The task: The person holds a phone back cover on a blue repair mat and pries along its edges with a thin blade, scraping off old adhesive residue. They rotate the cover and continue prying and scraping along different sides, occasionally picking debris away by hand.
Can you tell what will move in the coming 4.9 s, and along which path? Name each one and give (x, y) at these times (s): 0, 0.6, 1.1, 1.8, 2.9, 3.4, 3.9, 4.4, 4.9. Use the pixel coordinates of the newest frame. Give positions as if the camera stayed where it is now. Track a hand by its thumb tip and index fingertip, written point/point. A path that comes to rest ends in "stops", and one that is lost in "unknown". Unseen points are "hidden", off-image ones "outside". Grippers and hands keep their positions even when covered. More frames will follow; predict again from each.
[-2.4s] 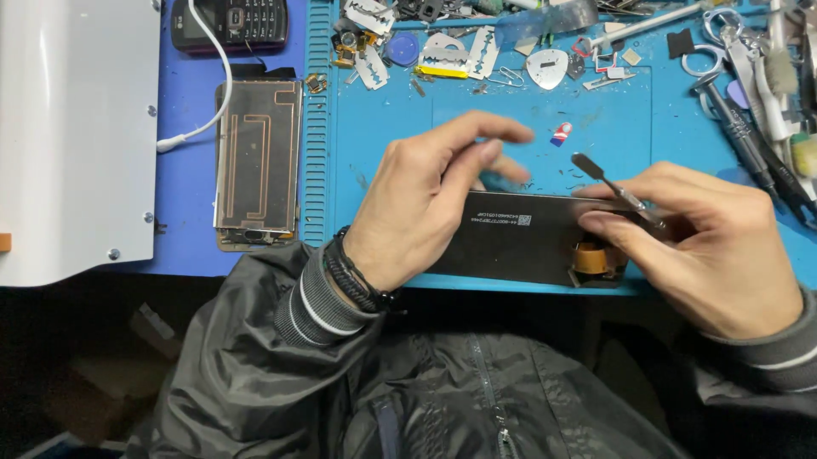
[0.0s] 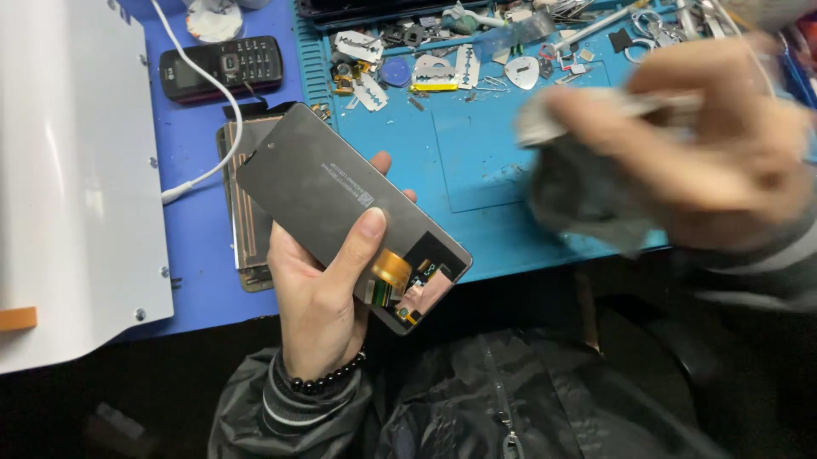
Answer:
gray phone panel with gold flex cable: (354, 219) (338, 221) (386, 242) (405, 250) (443, 241) (467, 232) (494, 242) (505, 272) (501, 265)
thin metal pry tool: hidden (670, 167) (670, 167) (670, 167) (670, 167) (622, 165) (698, 205) (648, 154) (596, 165)
crumpled white cloth: (597, 166) (779, 436) (693, 343) (605, 249) hidden hidden hidden hidden hidden
left hand: (379, 227)/(351, 170) (373, 235)/(346, 181) (407, 245)/(387, 205) (415, 258)/(394, 223) (460, 261)/(387, 156) (470, 254)/(385, 151) (501, 326)/(501, 277) (502, 303)/(525, 264) (507, 261)/(523, 213)
right hand: (587, 104)/(558, 94) (657, 293)/(680, 242) (780, 410)/(803, 416) (681, 255)/(625, 250) unknown

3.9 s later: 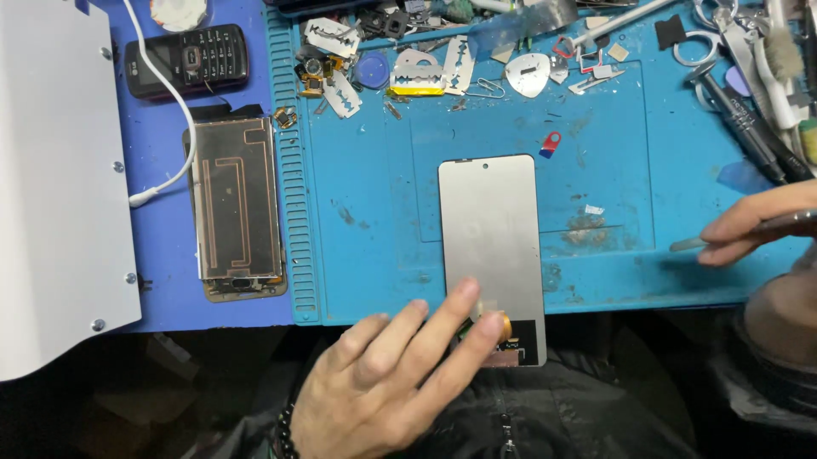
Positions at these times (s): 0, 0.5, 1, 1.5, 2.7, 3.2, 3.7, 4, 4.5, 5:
gray phone panel with gold flex cable: (493, 261) (504, 291) (501, 283) (503, 283) (500, 284) (498, 285) (501, 286) (501, 286) (503, 285) (495, 290)
thin metal pry tool: (772, 226) (716, 173) (641, 179) (683, 213) (659, 212) (662, 219) (668, 225) (675, 230) (668, 230) (649, 230)
left hand: (487, 355)/(492, 311) (496, 325)/(527, 289) (509, 277)/(537, 223) (515, 267)/(543, 228) (513, 270)/(538, 224) (513, 273)/(536, 223) (517, 272)/(536, 220) (518, 270)/(539, 221) (519, 270)/(540, 221) (512, 270)/(535, 224)
right hand: (768, 302)/(721, 227) (666, 182)/(711, 176) (617, 199)/(655, 173) (654, 227)/(652, 230) (620, 211)/(617, 217) (620, 223)/(619, 225) (624, 227)/(618, 228) (626, 229)/(621, 226) (621, 228)/(619, 224) (617, 220)/(608, 220)

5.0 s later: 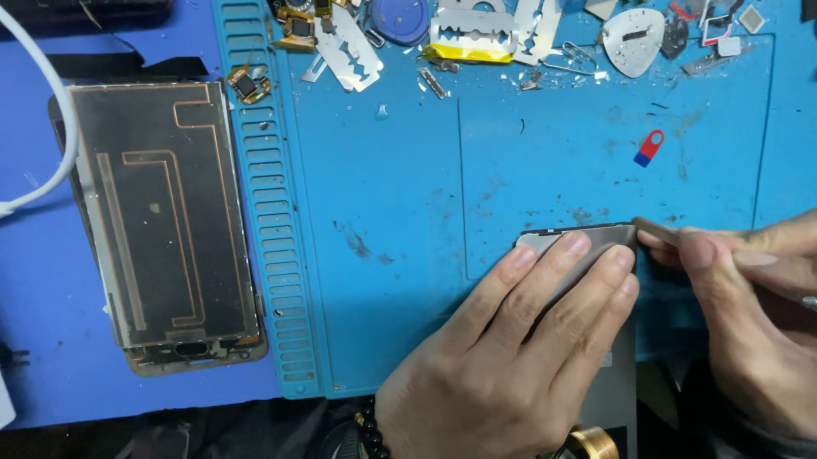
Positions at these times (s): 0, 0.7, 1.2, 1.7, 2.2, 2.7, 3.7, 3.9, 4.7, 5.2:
gray phone panel with gold flex cable: (572, 361) (578, 364) (577, 364) (583, 365) (592, 354) (591, 355) (588, 355) (586, 352) (583, 355) (591, 354)
thin metal pry tool: (783, 288) (777, 298) (781, 278) (782, 247) (810, 264) (786, 292) (781, 308) (774, 303) (770, 297) (761, 302)
left hand: (594, 332)/(632, 274) (599, 338)/(633, 279) (601, 334)/(637, 282) (598, 343)/(643, 291) (605, 334)/(650, 278) (614, 319)/(650, 271) (598, 331)/(643, 278) (596, 328)/(642, 276) (598, 332)/(643, 281) (604, 327)/(638, 285)
right hand: (688, 241)/(671, 237) (695, 260)/(698, 263) (687, 248)/(667, 246) (727, 253)/(699, 238) (706, 240)/(757, 221) (684, 247)/(739, 260) (678, 269)/(728, 276) (672, 261)/(738, 270) (668, 251)/(719, 280) (669, 255)/(684, 266)

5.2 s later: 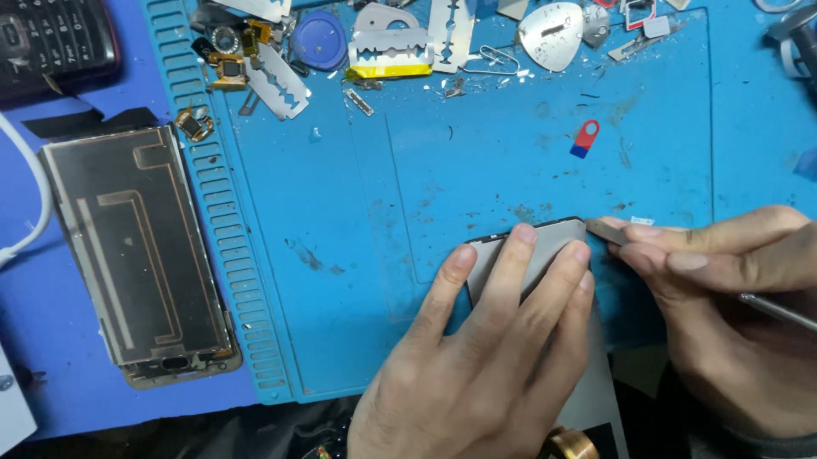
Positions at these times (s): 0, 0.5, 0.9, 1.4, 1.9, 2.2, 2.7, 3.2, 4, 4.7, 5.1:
gray phone panel with gold flex cable: (543, 358) (542, 365) (541, 369) (544, 373) (544, 370) (543, 373) (561, 387) (562, 394) (556, 390) (548, 383) (544, 376)
thin metal pry tool: (731, 292) (741, 289) (754, 278) (762, 214) (745, 251) (741, 240) (734, 218) (683, 245) (771, 197) (790, 189) (762, 216)
left hand: (557, 330)/(585, 285) (551, 330)/(579, 295) (559, 331)/(581, 299) (554, 338)/(579, 310) (548, 340)/(580, 306) (554, 337)/(588, 307) (586, 372)/(655, 361) (586, 374)/(648, 370) (579, 367)/(643, 367) (561, 370)/(608, 322) (555, 370)/(600, 315)
right hand: (636, 249)/(652, 259) (639, 248)/(694, 265) (665, 246)/(673, 268) (677, 212)/(674, 218) (674, 252)/(686, 219) (765, 210)/(743, 215) (638, 268)/(633, 235) (662, 256)/(635, 249) (712, 203)/(715, 199) (768, 342)/(702, 195) (700, 225)/(667, 234)

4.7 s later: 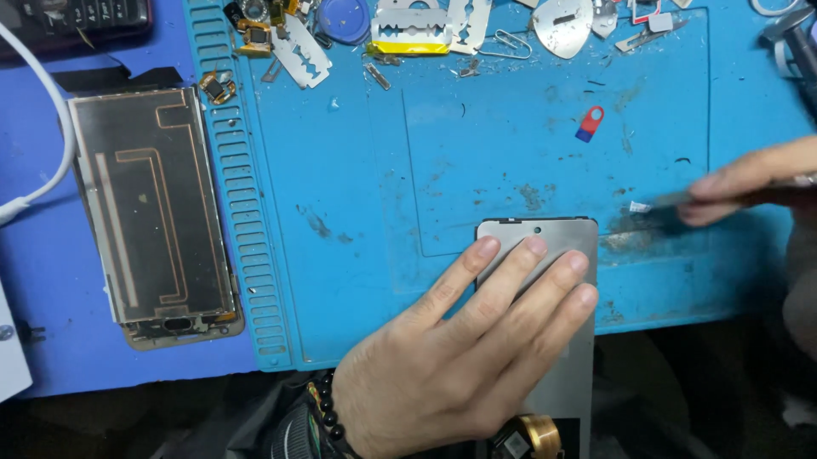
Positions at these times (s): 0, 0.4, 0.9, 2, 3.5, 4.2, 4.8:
thin metal pry tool: (772, 185) (746, 212) (731, 247) (747, 250) (740, 248) stops
left hand: (547, 337)/(593, 288) (540, 335)/(586, 283) (547, 322)/(581, 291) (543, 328)/(573, 283) stops
right hand: (745, 331)/(690, 189) (687, 219)/(656, 228) (674, 268)/(704, 240) (676, 233)/(660, 250) (672, 233)/(673, 261) (672, 227)/(658, 252) (663, 232)/(650, 250)

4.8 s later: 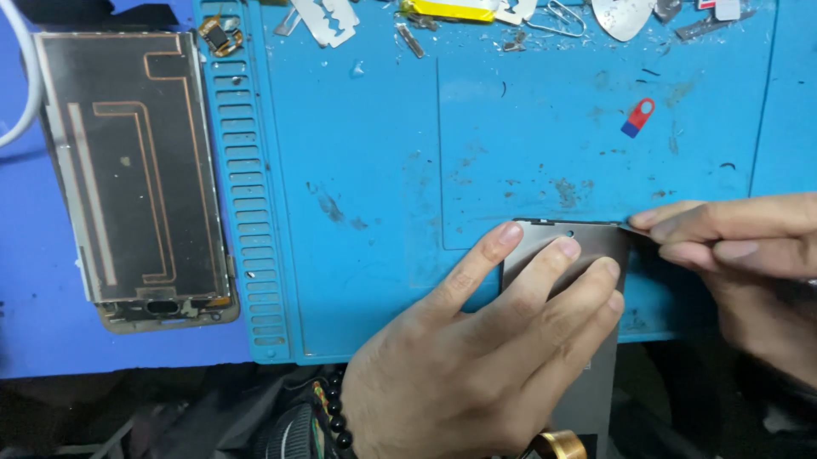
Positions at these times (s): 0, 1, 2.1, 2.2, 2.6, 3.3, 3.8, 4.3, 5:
thin metal pry tool: (760, 265) (761, 264) (741, 266) (756, 265) (750, 261) (761, 261) (757, 262) (749, 272) (751, 276)
right hand: (682, 241)/(664, 258) (677, 239)/(663, 250) (664, 250)/(645, 259) (692, 256)/(733, 245) (695, 255)/(722, 244) (686, 242)/(679, 256) (679, 242)/(660, 254) (662, 249)/(642, 251) (672, 254)/(655, 263)

